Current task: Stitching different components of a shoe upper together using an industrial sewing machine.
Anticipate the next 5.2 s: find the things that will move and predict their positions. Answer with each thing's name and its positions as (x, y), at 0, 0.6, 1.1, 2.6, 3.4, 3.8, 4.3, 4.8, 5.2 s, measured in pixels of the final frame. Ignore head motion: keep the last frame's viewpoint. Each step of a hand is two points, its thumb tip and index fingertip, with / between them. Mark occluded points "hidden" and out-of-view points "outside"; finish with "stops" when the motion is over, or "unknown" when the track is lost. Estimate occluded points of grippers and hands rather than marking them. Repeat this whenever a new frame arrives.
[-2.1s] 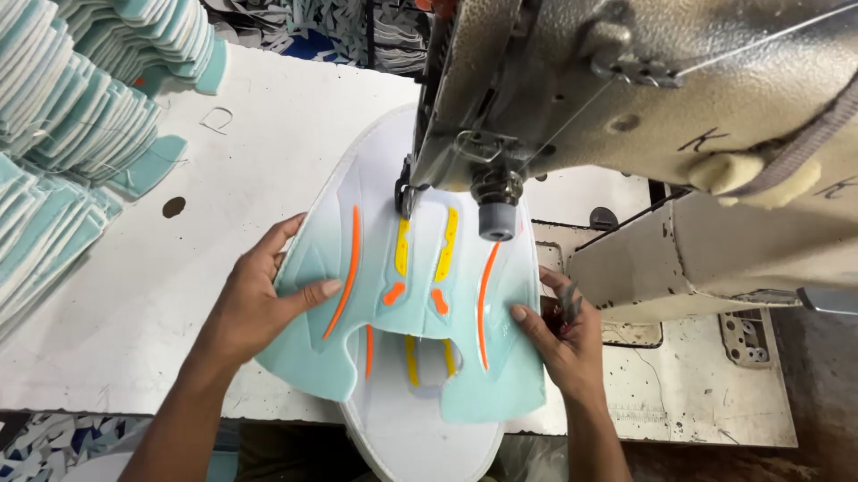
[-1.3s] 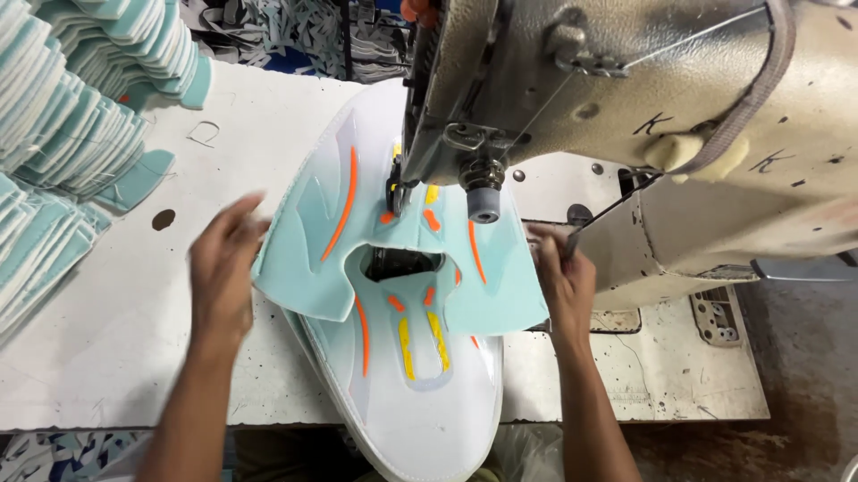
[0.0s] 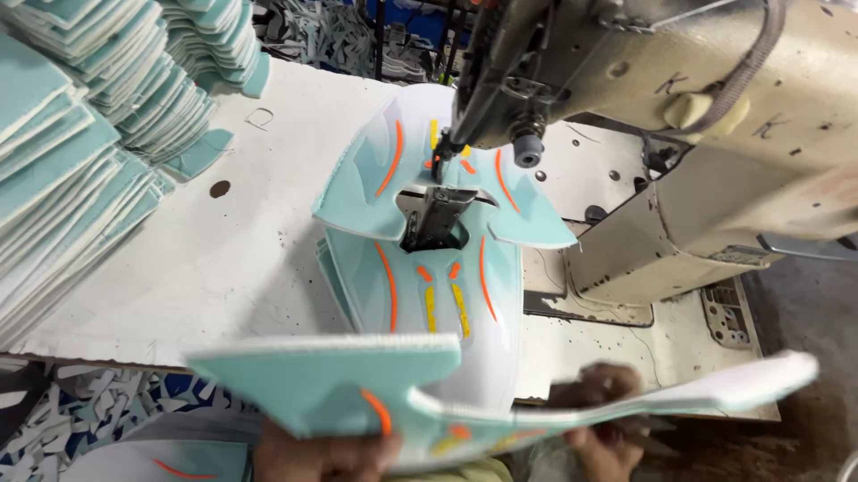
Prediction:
mint and white shoe upper: (432, 154) (432, 154) (432, 154) (419, 44) (428, 11) (424, 41) hidden hidden hidden
mint and white shoe upper: (469, 426) (445, 261) (449, 227) (448, 201) (448, 201) (448, 201) (450, 207) (451, 182) (452, 181)
red-handled thread snips: (635, 428) (557, 294) (554, 247) hidden hidden (580, 211) (557, 209) (552, 185) (555, 199)
right hand: (566, 421)/(585, 377) (511, 284)/(527, 257) (510, 241)/(516, 223) (491, 159)/(485, 141) (466, 151)/(454, 134) (549, 210)/(557, 177) (519, 215)/(520, 195) (521, 192)/(523, 179) (516, 206)/(516, 195)

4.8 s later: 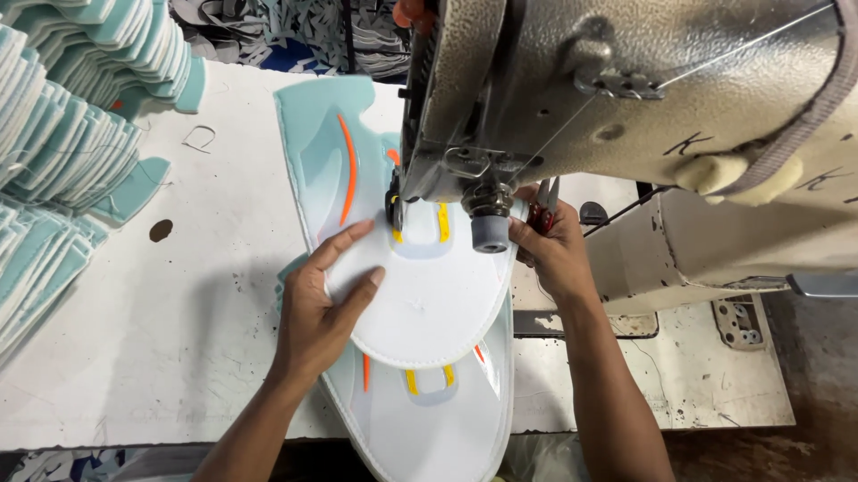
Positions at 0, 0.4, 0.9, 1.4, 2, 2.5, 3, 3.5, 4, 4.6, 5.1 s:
mint and white shoe upper: (420, 224) (420, 225) (437, 237) (450, 229) (429, 261) (418, 245) (397, 215) stops
mint and white shoe upper: (429, 395) (429, 395) (429, 395) (429, 395) (429, 395) (429, 395) (429, 395) (425, 396) outside (417, 364) (425, 297)
red-handled thread snips: (543, 209) (546, 230) (494, 342) (584, 324) (568, 259) (559, 271) (578, 240) (531, 384) (616, 465) (557, 335) (554, 285)
left hand: (379, 275)/(368, 223) (371, 253)/(372, 204) (341, 284)/(255, 236) (400, 272)/(377, 222) (354, 259)/(314, 182) (337, 270)/(314, 205) (295, 226)/(273, 182) (377, 418)/(318, 384) outside (352, 330)/(345, 297) (360, 282)/(351, 253)
right hand: (506, 220)/(509, 200) (501, 241)/(500, 224) (460, 331)/(456, 308) (554, 297)/(543, 283) (522, 278)/(526, 247) (511, 278)/(520, 254) (531, 237)/(529, 220) (486, 384)/(515, 348) (560, 474)/(568, 409) (500, 334)/(503, 318) (499, 287)/(497, 288)

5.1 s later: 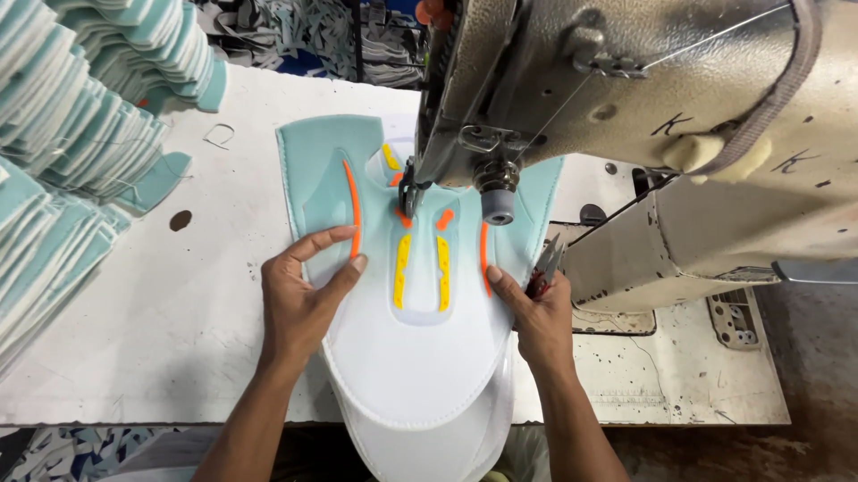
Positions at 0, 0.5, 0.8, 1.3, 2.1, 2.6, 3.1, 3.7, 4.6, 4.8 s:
mint and white shoe upper: (399, 145) (399, 145) (388, 144) (385, 23) hidden hidden hidden hidden hidden hidden
mint and white shoe upper: (422, 273) (418, 250) (416, 240) (416, 240) (420, 257) (419, 252) (422, 222) (426, 210) (434, 232) (424, 250)
red-handled thread snips: (544, 269) (535, 245) (563, 236) (558, 248) (549, 270) (540, 247) (538, 216) (508, 293) (546, 244) (554, 233)
left hand: (361, 262)/(353, 235) (300, 217)/(273, 187) (272, 161)/(299, 163) (305, 68)/(320, 56) (370, 321)/(353, 259) (379, 304)/(366, 257) (382, 260)/(369, 214) (370, 205)/(363, 143) (375, 250)/(376, 197) (357, 242)/(323, 165)
right hand: (492, 270)/(491, 273) (483, 246)/(485, 248) (537, 245)/(544, 236) (461, 158)/(464, 144) (509, 280)/(510, 238) (497, 258)/(498, 230) (503, 228)/(506, 201) (467, 287)/(466, 272) (508, 183)/(518, 172) (513, 246)/(520, 220)

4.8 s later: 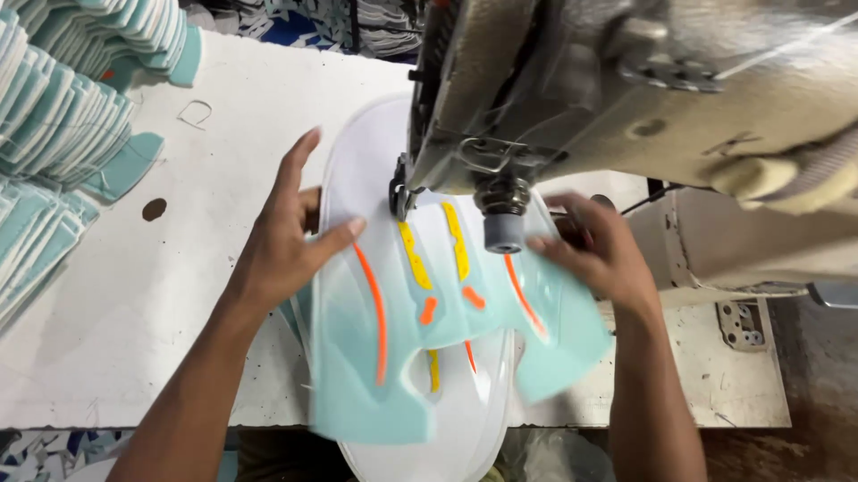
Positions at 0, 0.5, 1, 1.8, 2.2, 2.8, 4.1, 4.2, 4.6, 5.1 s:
mint and white shoe upper: (434, 250) (423, 245) (426, 200) (405, 181) (405, 181) (405, 181) (377, 143) (370, 134) (369, 8) (373, 3)
mint and white shoe upper: (453, 382) (453, 382) (453, 382) (424, 377) outside (411, 336) (415, 239) stops
red-handled thread snips: (574, 230) (573, 279) (570, 219) (533, 369) (635, 461) (561, 341) (568, 231) (579, 223) hidden hidden
left hand: (360, 234)/(322, 146) (340, 264)/(321, 193) (343, 209)/(322, 141) (367, 398)/(323, 358) (329, 447)/(289, 386) (344, 291)/(327, 250) (272, 167)/(291, 165) (277, 140)/(299, 142) (305, 48)/(311, 37) (331, 40)/(303, 7)
right hand: (529, 242)/(537, 213) (519, 276)/(529, 245) (525, 223)/(531, 197) (489, 371)/(520, 336) (546, 449)/(561, 403) (513, 329)/(516, 303) (545, 248)/(549, 228) (558, 236)/(556, 216) (465, 148)/(459, 119) (463, 140)/(466, 112)

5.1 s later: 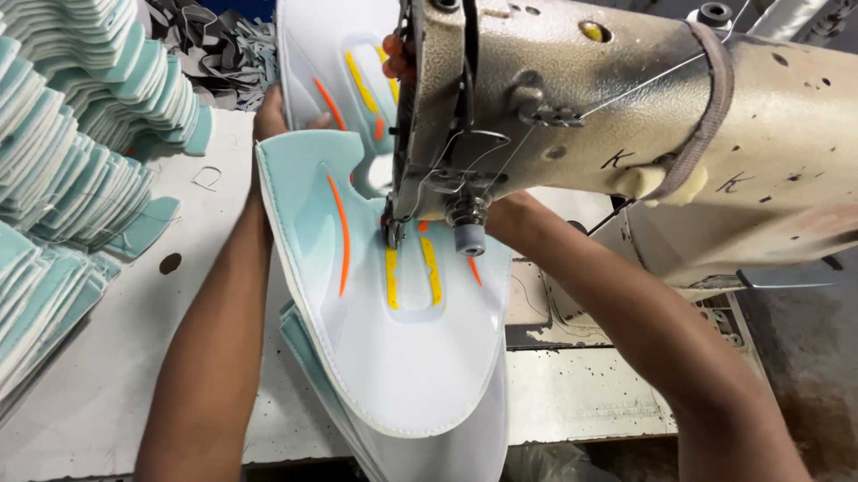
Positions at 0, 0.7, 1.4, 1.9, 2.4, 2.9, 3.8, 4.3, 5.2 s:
mint and white shoe upper: (357, 87) (360, 142) hidden hidden hidden hidden hidden hidden hidden
mint and white shoe upper: (413, 274) (421, 297) (421, 261) (424, 250) (439, 258) (445, 265) (420, 292) (421, 266) (413, 278)
mint and white shoe upper: (442, 457) (442, 457) (442, 457) (442, 457) (442, 457) (442, 457) (442, 457) (442, 457) (444, 406)
red-handled thread snips: hidden (541, 286) (530, 242) (533, 263) (477, 367) (571, 277) (552, 329) (553, 283) (545, 418)
left hand: (325, 119)/(299, 96) (390, 361)/(371, 315) (388, 306)/(370, 260) (377, 271)/(374, 224) (375, 318)/(311, 270) (395, 293)/(374, 248) (350, 324)/(325, 266) (348, 282)/(324, 224) (390, 453)/(346, 418)
right hand: (444, 190)/(444, 167) (498, 301)/(493, 267) (497, 258)/(494, 235) (492, 278)/(492, 258) (446, 354)/(442, 324) (540, 261)/(536, 243) (511, 331)/(513, 304) (509, 287)/(512, 261) (504, 420)/(532, 389)

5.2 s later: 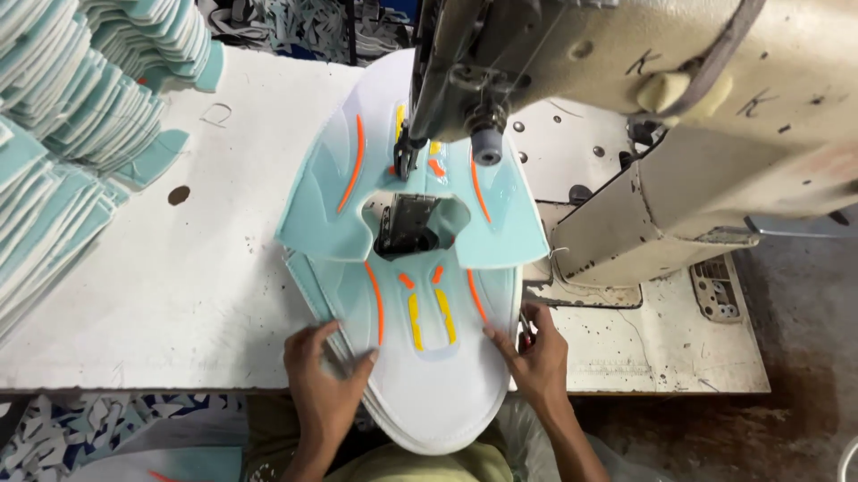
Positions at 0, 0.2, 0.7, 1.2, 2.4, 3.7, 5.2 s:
mint and white shoe upper: (412, 150) (412, 150) (412, 150) (412, 150) (412, 150) outside hidden
mint and white shoe upper: (430, 319) (426, 345) (450, 360) (399, 251) (419, 175) (402, 168) (414, 154)
red-handled thread snips: (526, 332) (539, 372) (594, 348) (534, 264) (535, 157) hidden (524, 138)
left hand: (376, 357)/(336, 322) (379, 366)/(331, 330) (374, 407)/(340, 347) (350, 240)/(343, 219) (365, 164)/(347, 138) (367, 21)/outside (384, 180)/(369, 130)
right hand: (486, 332)/(515, 308) (499, 367)/(517, 338) (542, 344)/(586, 298) (482, 259)/(524, 209) (492, 161)/(513, 129) (427, 113)/(415, 79) (485, 148)/(487, 128)

